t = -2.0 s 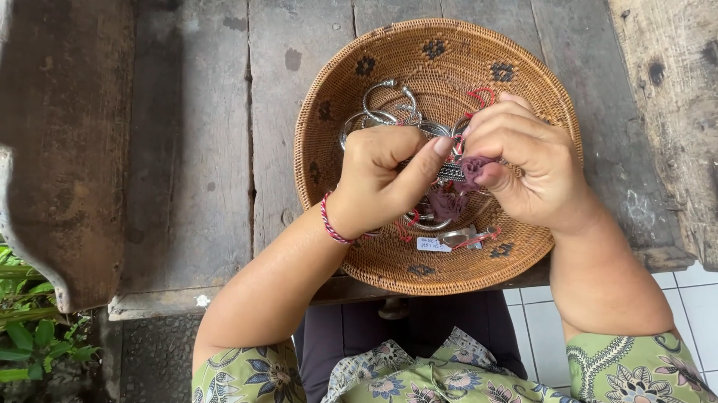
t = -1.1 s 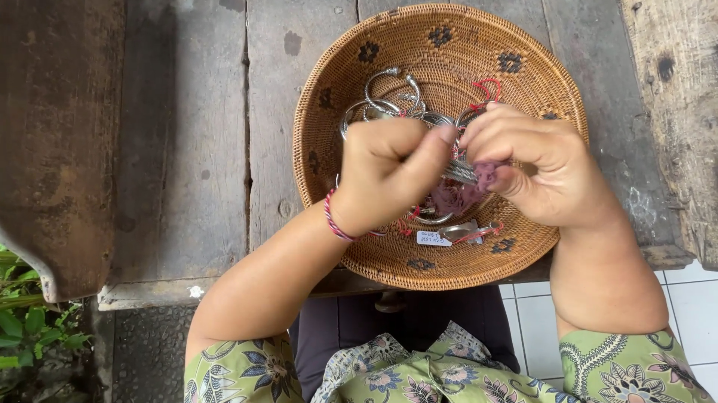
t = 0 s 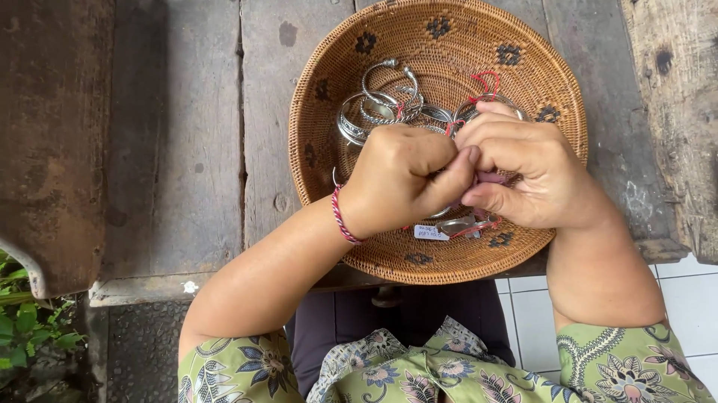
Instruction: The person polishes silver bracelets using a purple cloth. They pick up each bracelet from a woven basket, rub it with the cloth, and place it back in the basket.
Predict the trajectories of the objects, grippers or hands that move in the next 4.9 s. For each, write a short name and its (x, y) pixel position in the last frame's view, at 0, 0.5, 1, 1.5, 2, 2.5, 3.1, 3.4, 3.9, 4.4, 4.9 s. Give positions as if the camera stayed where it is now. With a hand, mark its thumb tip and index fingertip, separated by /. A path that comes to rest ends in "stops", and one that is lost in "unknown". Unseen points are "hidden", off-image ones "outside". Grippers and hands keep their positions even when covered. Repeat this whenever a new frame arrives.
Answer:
purple polishing cloth: (491, 178) (483, 172) (491, 177) (515, 147) (508, 111) (523, 102) (497, 137) (525, 98) (581, 69) (561, 72) (549, 77)
wide patterned silver cuff: hidden hidden (460, 153) (481, 142) (451, 95) (470, 112) (480, 104) (471, 112) (422, 76) (401, 80) (387, 83)
left hand: (473, 155)/(424, 181) (464, 144)/(419, 176) (439, 102)/(409, 156) (457, 137)/(472, 141) (405, 87)/(418, 86) (442, 121)/(462, 120) (475, 163)/(481, 155) (451, 140)/(458, 140) (413, 97)/(421, 84) (352, 102)/(354, 118) (363, 108)/(356, 102)
right hand: (468, 200)/(487, 184) (485, 189)/(476, 176) (486, 184)/(469, 178) (525, 145)/(503, 165) (511, 121)/(487, 89) (519, 108)/(503, 87) (505, 148)/(503, 143) (529, 113)/(500, 77) (591, 77)/(554, 74) (561, 81)/(545, 73) (550, 85)/(532, 80)

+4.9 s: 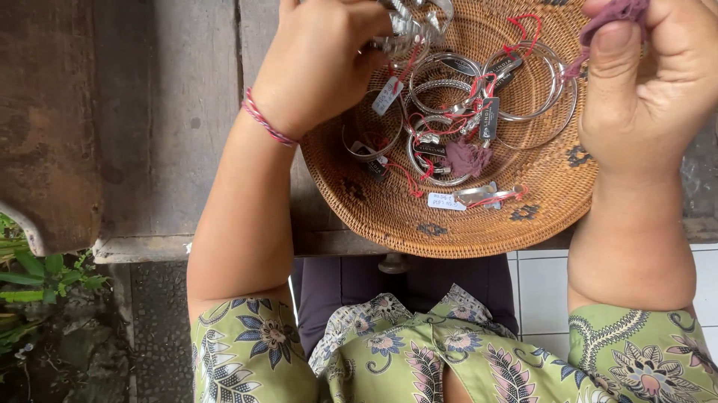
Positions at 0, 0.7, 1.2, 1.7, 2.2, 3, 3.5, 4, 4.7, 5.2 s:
purple polishing cloth: (614, 17) (601, 24) (590, 26) (583, 30) (580, 31) (584, 32) (512, 100) (604, 50) (497, 143) (503, 167)
wide patterned silver cuff: (406, 25) (450, 55) hidden hidden hidden hidden hidden hidden hidden hidden
set of thin smooth silver bangles: (524, 83) (524, 83) (524, 83) (524, 83) (524, 83) (524, 83) (524, 83) (524, 83) (519, 79) (529, 112)
thick braided silver bracelet: (440, 152) (440, 152) (440, 152) (440, 152) (440, 152) (483, 145) (483, 116) (529, 99) (420, 46) (421, 51)
textured silver bracelet with tag: (443, 101) (443, 101) (450, 102) (439, 39) (416, 37) (416, 37) (416, 37) (416, 37) hidden hidden
twisted silver bracelet with red string: hidden hidden hidden hidden hidden hidden (427, 199) (441, 191) stops
crumpled dark purple cloth scrap: (467, 158) (467, 158) (467, 158) (467, 158) (467, 158) (505, 122) (451, 173) stops
left hand: (377, 57)/(369, 49) (434, 98)/(434, 70) (405, 100)/(427, 106) (435, 65)/(433, 59) (431, 147)/(444, 97) (457, 164)/(447, 142) (468, 119)/(456, 127) (488, 138)/(468, 146) (402, 85)/(414, 46) (440, 80)/(437, 32)
right hand: (616, 26)/(588, 22) (593, 31)/(578, 25) (584, 36)/(571, 34) (576, 37)/(564, 36) (571, 38)/(556, 39) (583, 31)/(564, 37) (503, 108)/(491, 100) (615, 58)/(562, 33) (498, 148)/(494, 143) (504, 173)/(504, 165)

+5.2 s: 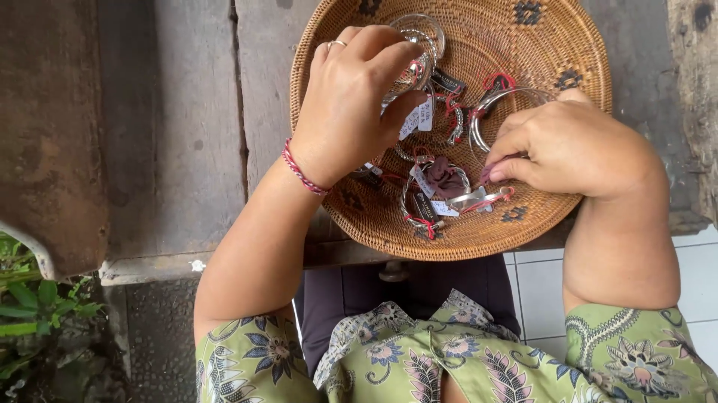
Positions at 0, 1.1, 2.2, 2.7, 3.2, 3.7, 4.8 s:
purple polishing cloth: (491, 171) (510, 33) (491, 39) (479, 94) (466, 112) (520, 79) (500, 99)
set of thin smooth silver bangles: (510, 119) (434, 19) (445, 72) (462, 56) (456, 50) (482, 90) (469, 81)
left hand: (426, 94)/(419, 52) (419, 63)/(413, 40) (436, 103)/(426, 31) (462, 116)/(448, 125) (457, 118)/(450, 132) (464, 137)/(460, 150) (462, 131)/(442, 143)
right hand: (492, 176)/(492, 169) (519, 26)/(493, 37) (490, 44)/(472, 18) (479, 83)/(468, 68) (459, 124)/(455, 98) (512, 75)/(512, 60) (483, 105)/(485, 78)

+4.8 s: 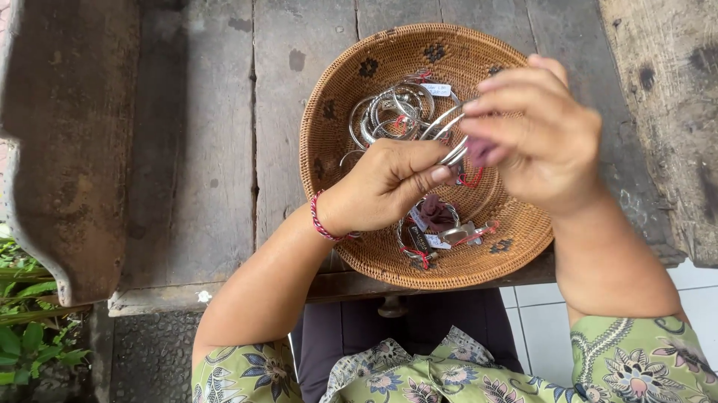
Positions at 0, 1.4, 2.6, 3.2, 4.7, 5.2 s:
purple polishing cloth: (480, 149) (501, 136) (483, 138) (486, 146) (476, 161) (474, 156)
set of thin smooth silver bangles: (451, 134) (455, 149) (449, 132) (458, 146) (458, 144) (447, 140)
left hand: (449, 173)/(432, 184) (431, 172)/(426, 176) (426, 145)/(431, 160) (447, 184)/(436, 201) (446, 177)/(429, 192) (449, 173)/(415, 191)
right hand: (466, 153)/(466, 132) (505, 138)/(489, 140) (487, 119)/(475, 115) (463, 144)/(458, 131) (461, 164)/(471, 150) (477, 159)/(465, 151)

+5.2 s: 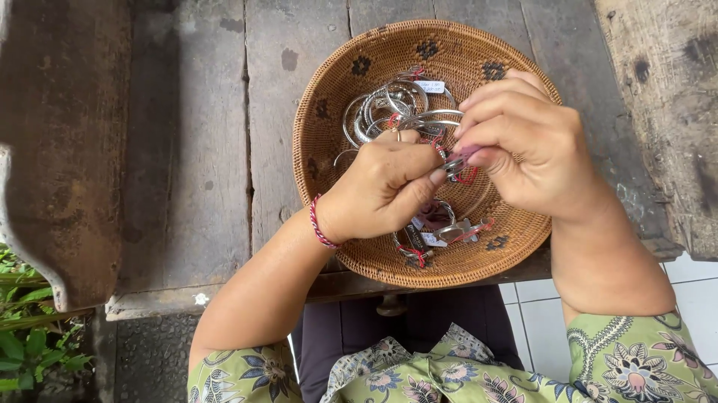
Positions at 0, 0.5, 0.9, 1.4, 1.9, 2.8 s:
purple polishing cloth: (468, 154) (491, 138) (471, 164) (454, 159) (449, 160) (459, 186)
set of thin smooth silver bangles: (441, 139) (452, 158) (449, 160) hidden hidden (430, 176)
left hand: (443, 172)/(410, 190) (414, 168)/(407, 198) (438, 177)/(418, 191) (433, 162)/(425, 183) (433, 169)/(430, 188) (415, 152)/(374, 191)
right hand: (470, 157)/(459, 150) (497, 141)/(476, 138) (475, 169)/(472, 164) (441, 177)/(445, 159) (447, 179)/(445, 150) (471, 186)/(452, 184)

